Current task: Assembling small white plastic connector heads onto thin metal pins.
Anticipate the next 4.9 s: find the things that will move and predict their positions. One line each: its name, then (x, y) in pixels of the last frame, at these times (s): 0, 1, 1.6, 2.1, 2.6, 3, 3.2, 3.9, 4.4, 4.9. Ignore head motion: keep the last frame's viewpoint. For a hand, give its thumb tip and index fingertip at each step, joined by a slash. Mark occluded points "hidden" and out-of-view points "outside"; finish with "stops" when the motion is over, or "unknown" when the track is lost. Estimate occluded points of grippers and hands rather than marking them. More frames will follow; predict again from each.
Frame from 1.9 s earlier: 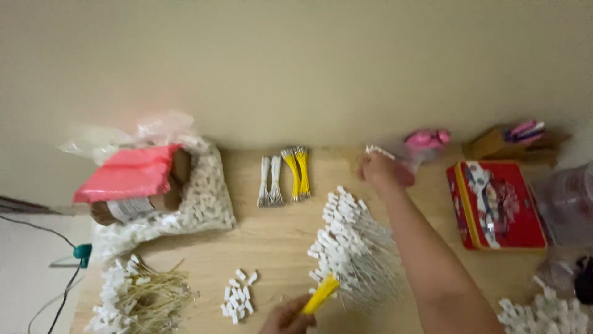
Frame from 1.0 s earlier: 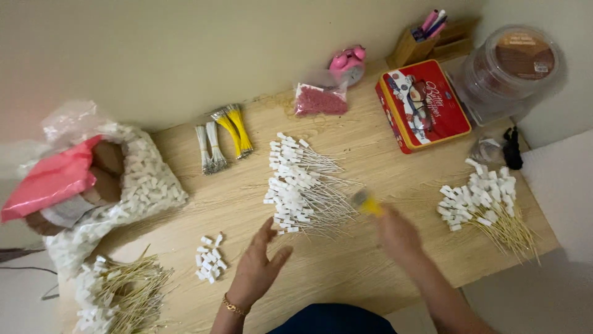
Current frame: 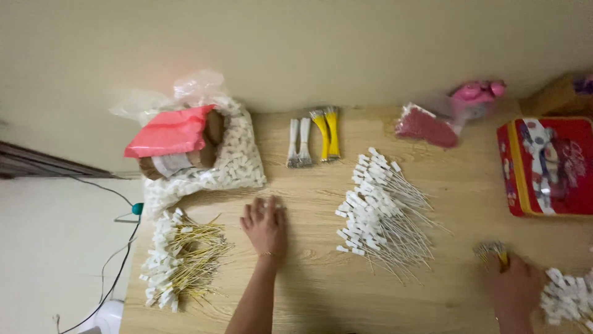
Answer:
large bundle of yellow wires: (500, 259) (499, 278) stops
small pile of white connector heads: (270, 231) (249, 216) stops
small bunch of yellow wires: hidden (525, 248) (416, 281) (406, 293) (409, 300) (401, 293) (389, 298) (428, 271) (414, 275) (401, 293)
white connector with wire: hidden (359, 247) (356, 254) (374, 284) (376, 286) (372, 284) (367, 289) hidden hidden hidden
white connector with wire: hidden hidden hidden hidden hidden hidden hidden hidden (347, 244) (371, 276)
left hand: (282, 208)/(274, 196) (345, 255)/(346, 247) (351, 260)/(348, 251) (362, 283)/(367, 273) (368, 285)/(371, 273) (362, 281)/(364, 271) (357, 284)/(358, 276) (348, 264)/(346, 259) (348, 254)/(347, 249) (369, 283)/(374, 275)
right hand: (494, 259)/(506, 260) (517, 253)/(527, 248) (406, 287)/(402, 275) (397, 303)/(398, 290) (396, 308)/(402, 300) (393, 303)/(393, 295) (380, 303)/(379, 293) (421, 271)/(418, 272) (402, 277)/(401, 281) (386, 295)/(389, 296)

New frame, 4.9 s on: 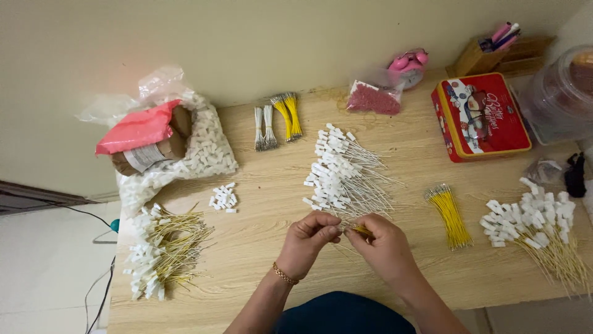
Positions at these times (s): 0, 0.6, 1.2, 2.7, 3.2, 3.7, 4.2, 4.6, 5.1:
white connector with wire: (337, 226) (334, 226) (335, 226) (315, 238) stops
white connector with wire: hidden hidden hidden (314, 214) (338, 223) (341, 223) (337, 223) stops
left hand: (335, 230)/(338, 222) (330, 228)/(331, 218) (332, 229)/(335, 220) (320, 219)/(320, 214) (339, 226)/(341, 225) (339, 223)/(343, 225) (328, 218)/(335, 215) stops

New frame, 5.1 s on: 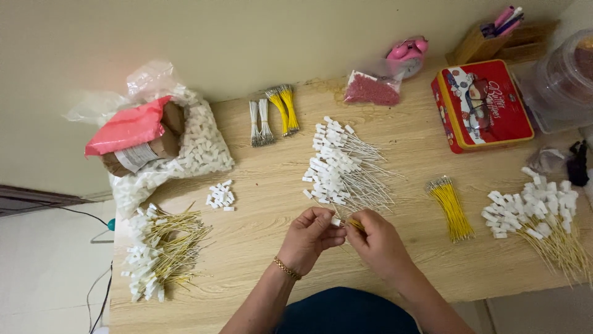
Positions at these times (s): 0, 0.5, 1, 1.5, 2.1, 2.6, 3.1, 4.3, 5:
small bunch of yellow wires: (355, 224) (343, 230) (369, 209) (358, 215) (362, 220) (364, 217) (363, 219) (354, 223) (346, 232)
white connector with wire: (335, 222) (330, 230) (318, 227) (318, 227) hidden hidden hidden hidden hidden
white connector with wire: (308, 193) (308, 193) (308, 197) (313, 210) (337, 219) (339, 222) (338, 222) (336, 226) (329, 235)
left hand: (328, 215)/(332, 214) (323, 227)/(326, 225) (308, 206)/(306, 201) (316, 214)/(315, 211) (338, 220)/(339, 223) (338, 220)/(341, 225) (336, 218)/(338, 224) (330, 217)/(336, 221) (322, 229)/(330, 232)
right hand: (348, 231)/(350, 226) (338, 235)/(343, 237) (365, 215)/(364, 210) (352, 223)/(352, 227) (346, 230)/(347, 223) (347, 227)/(347, 225) (348, 227)/(348, 227) (346, 231)/(348, 231) (338, 240)/(343, 241)

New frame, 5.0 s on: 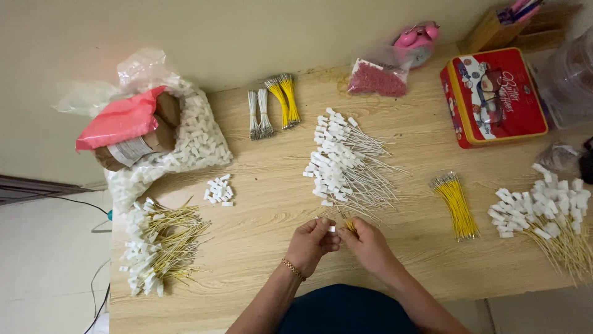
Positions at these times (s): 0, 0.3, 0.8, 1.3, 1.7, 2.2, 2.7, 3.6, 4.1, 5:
small bunch of yellow wires: (349, 225) (346, 223) (371, 213) (374, 211) (369, 214) (365, 220) (371, 216) (370, 217) (375, 216) (363, 222)
white connector with wire: (332, 228) (331, 227) (321, 221) hidden hidden hidden hidden hidden hidden hidden
white connector with wire: (327, 203) (327, 203) (327, 203) (332, 205) (335, 213) (343, 221) (347, 220) (342, 220) (337, 220) (343, 225)
left hand: (325, 221)/(333, 224) (326, 220)/(333, 224) (326, 227)/(321, 229) (333, 209)/(332, 202) (339, 216)/(338, 206) (344, 218)/(344, 217) (345, 217)/(346, 215) (333, 217)/(340, 208) (334, 218)/(337, 204) (335, 221)/(339, 209)
right hand: (341, 233)/(346, 234) (340, 230)/(342, 229) (367, 216)/(361, 220) (366, 215)/(368, 216) (354, 220)/(355, 214) (349, 225)/(351, 223) (355, 226)/(356, 223) (361, 224)/(360, 219) (363, 225)/(364, 221) (357, 232)/(356, 224)

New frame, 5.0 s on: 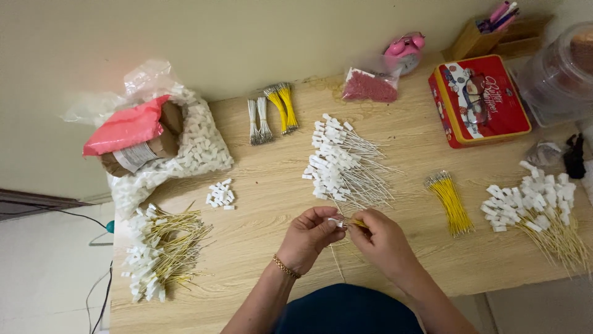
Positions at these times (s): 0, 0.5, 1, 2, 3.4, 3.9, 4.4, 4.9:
small bunch of yellow wires: (358, 223) (343, 231) (363, 214) (356, 216) (370, 209) (363, 209) (360, 215) (362, 216)
white connector with wire: (338, 223) (328, 231) hidden hidden hidden hidden hidden hidden
white connector with wire: hidden hidden (324, 202) (331, 213) (320, 229) hidden hidden hidden
white connector with wire: hidden hidden hidden (315, 199) (315, 199) (316, 205) (330, 215) (332, 216)
left hand: (331, 223)/(334, 212) (327, 238)/(331, 234) (322, 205)/(324, 198) (325, 209)/(332, 206) (320, 222)/(316, 218) (315, 210)/(314, 204) (333, 220)/(331, 211) (330, 218)/(329, 206)
right hand: (352, 233)/(351, 225) (343, 235)/(341, 235) (359, 221)/(360, 222) (352, 221)/(353, 218) (364, 211)/(364, 222) (362, 215)/(358, 219) (347, 225)/(346, 218) (350, 222)/(349, 217)

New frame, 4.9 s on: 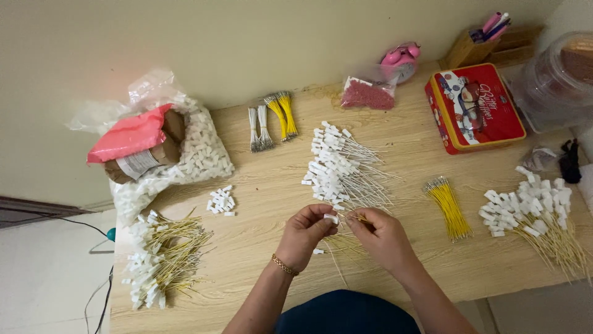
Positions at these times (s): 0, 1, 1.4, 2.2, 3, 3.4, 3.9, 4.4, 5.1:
small bunch of yellow wires: (361, 219) (359, 221) (355, 219) (369, 216) (375, 217) (374, 218) (375, 214) (374, 218) (355, 228)
white connector with wire: (332, 218) (335, 220) (334, 219) (320, 225) hidden hidden hidden hidden hidden
white connector with wire: hidden hidden hidden hidden (341, 208) (347, 215) (345, 215) (350, 221) (337, 232)
left hand: (330, 221)/(329, 209) (330, 223)/(333, 214) (329, 221)/(332, 213) (319, 236)/(320, 232) (339, 210)/(337, 208) (345, 215)/(345, 214) (345, 222)/(344, 209) (345, 221)/(350, 215) (333, 233)/(335, 227)
right hand: (350, 225)/(349, 219) (349, 227)/(351, 224) (348, 225)/(351, 223) (368, 219)/(363, 218) (367, 221)/(365, 221) (369, 222)/(366, 229) (367, 217)/(369, 215) (365, 226)/(367, 222) (353, 235)/(350, 233)

